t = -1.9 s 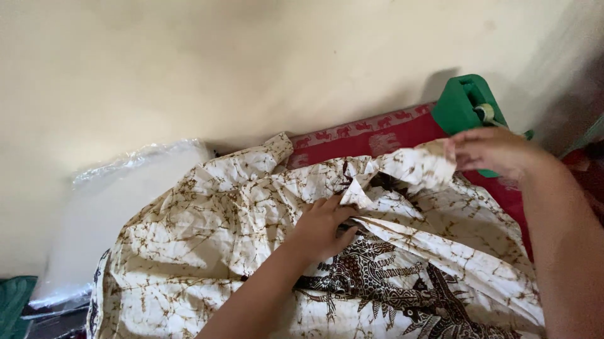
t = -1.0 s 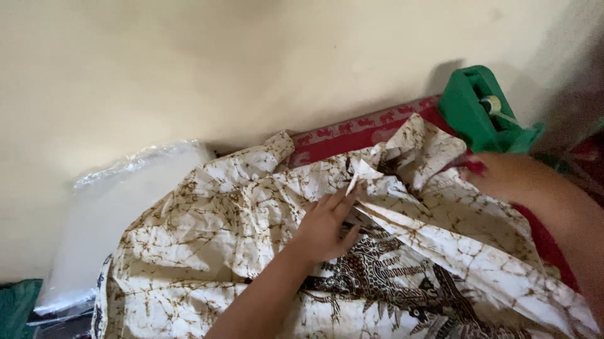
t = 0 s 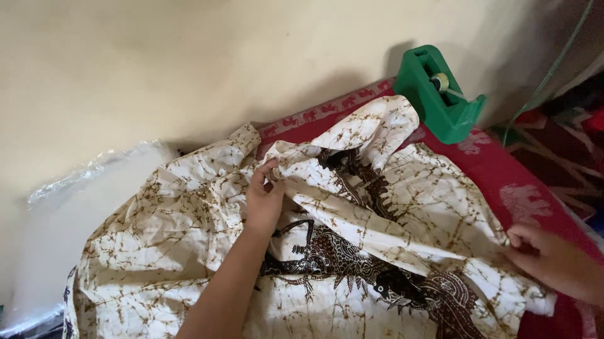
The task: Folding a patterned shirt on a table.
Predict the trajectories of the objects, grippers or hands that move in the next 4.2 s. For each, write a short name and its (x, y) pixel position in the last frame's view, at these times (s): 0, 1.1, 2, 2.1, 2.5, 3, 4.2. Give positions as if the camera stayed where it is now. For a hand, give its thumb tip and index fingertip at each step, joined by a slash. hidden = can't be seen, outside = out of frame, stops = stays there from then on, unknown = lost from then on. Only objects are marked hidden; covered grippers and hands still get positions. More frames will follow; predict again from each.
white and brown batik patterned shirt: (288, 245) (290, 246) (292, 246) (292, 247) (294, 247) (295, 244) (304, 238)
left hand: (281, 184)/(277, 162) (294, 188)/(286, 156) (328, 208)/(311, 165) (330, 209)/(312, 168) (353, 217)/(356, 191) (331, 196)/(336, 187) (372, 260)/(381, 222)
right hand: (505, 255)/(514, 255) (541, 303)/(545, 302) (486, 307)/(479, 271) (493, 283)/(477, 256) (482, 330)/(479, 298) (537, 275)/(551, 283) (493, 209)/(490, 181)

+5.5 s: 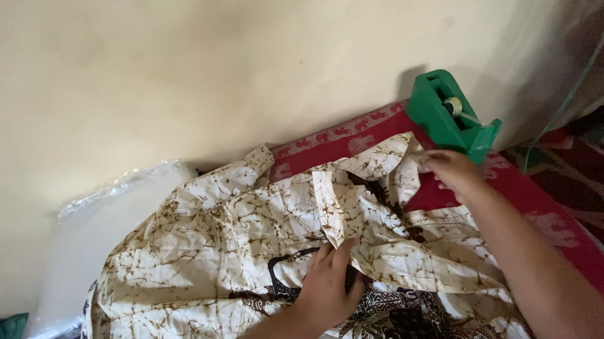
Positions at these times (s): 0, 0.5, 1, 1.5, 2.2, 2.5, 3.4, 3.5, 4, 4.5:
white and brown batik patterned shirt: (302, 256) (301, 262) (298, 263) (298, 265) (297, 271) (298, 273) (302, 264) stops
left hand: (357, 279)/(355, 240) (354, 281)/(353, 240) (354, 284)/(351, 241) (354, 285)/(352, 243) (347, 278)/(344, 248) (348, 281)/(347, 252) (354, 284)/(346, 239) (355, 284)/(343, 240) (358, 286)/(344, 238) (360, 290)/(353, 239)
right hand: (424, 164)/(430, 157) (452, 153)/(455, 132) (472, 192)/(469, 171) (452, 216)/(448, 201) (486, 211)/(479, 198) (473, 210)/(472, 191) (396, 173)/(416, 181) (395, 196)/(405, 206) (403, 153)/(388, 117) (390, 131)/(383, 119)

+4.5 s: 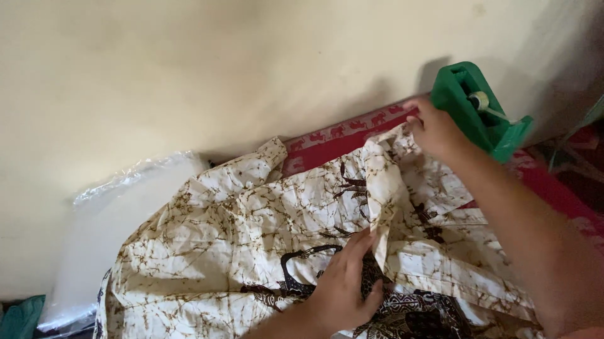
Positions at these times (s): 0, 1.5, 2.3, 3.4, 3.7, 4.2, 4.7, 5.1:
white and brown batik patterned shirt: (315, 252) (317, 259) (316, 260) (313, 240) (305, 233) (314, 227) (314, 225) (318, 222)
left hand: (377, 284)/(373, 233) (377, 291)/(382, 243) (379, 288)/(385, 246) (397, 233)/(406, 219) (406, 194)/(407, 181) (421, 146)/(429, 120) (421, 136)/(422, 123) (422, 116)/(420, 106)
right hand: (413, 123)/(406, 110) (490, 171)/(491, 174) (505, 208)/(502, 202) (418, 192)/(406, 162) (415, 195)/(416, 169) (417, 188)/(418, 168) (417, 191)/(416, 167) (414, 194)/(415, 171)

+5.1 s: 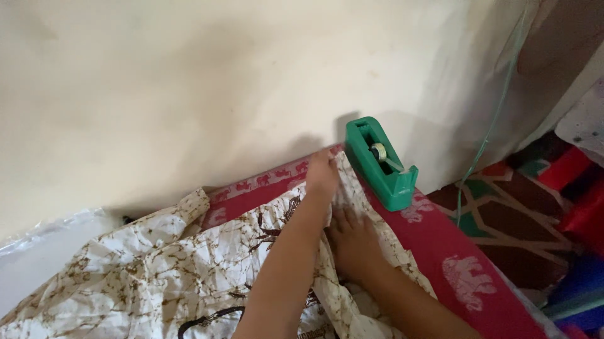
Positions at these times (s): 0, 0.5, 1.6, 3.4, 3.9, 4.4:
white and brown batik patterned shirt: (231, 284) (236, 286) (216, 337) (231, 330) (226, 327) (214, 327)
left hand: (332, 166)/(331, 155) (334, 187)/(344, 163) outside unknown
right hand: (328, 244)/(330, 220) (331, 247)/(330, 221) (335, 239)/(331, 217) (358, 181)/(365, 176) (356, 191)/(357, 190) (355, 172)/(352, 173)

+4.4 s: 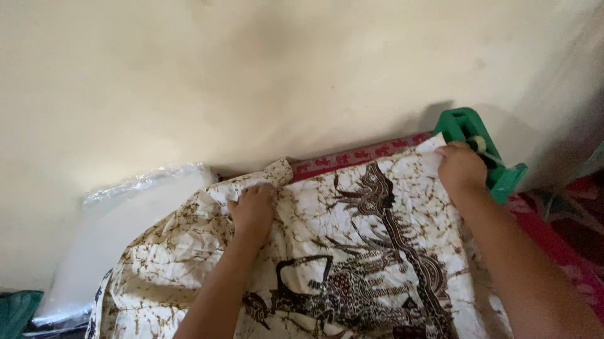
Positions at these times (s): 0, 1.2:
left hand: (270, 200)/(268, 191) (182, 196)/(164, 176)
right hand: (442, 148)/(437, 150) (414, 181)/(437, 161)

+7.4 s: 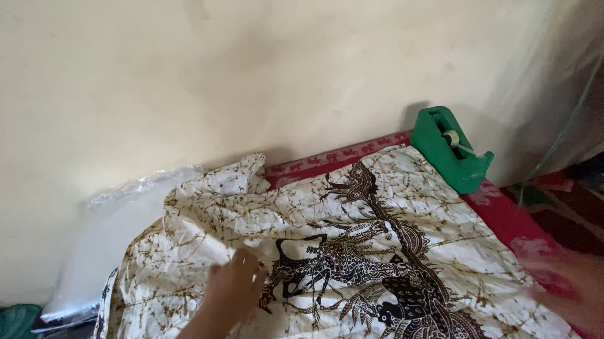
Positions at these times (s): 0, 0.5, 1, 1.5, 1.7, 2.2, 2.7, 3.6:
left hand: (263, 270)/(256, 270) (297, 201)/(296, 192) (299, 193)/(294, 192) (300, 201)/(292, 190) stops

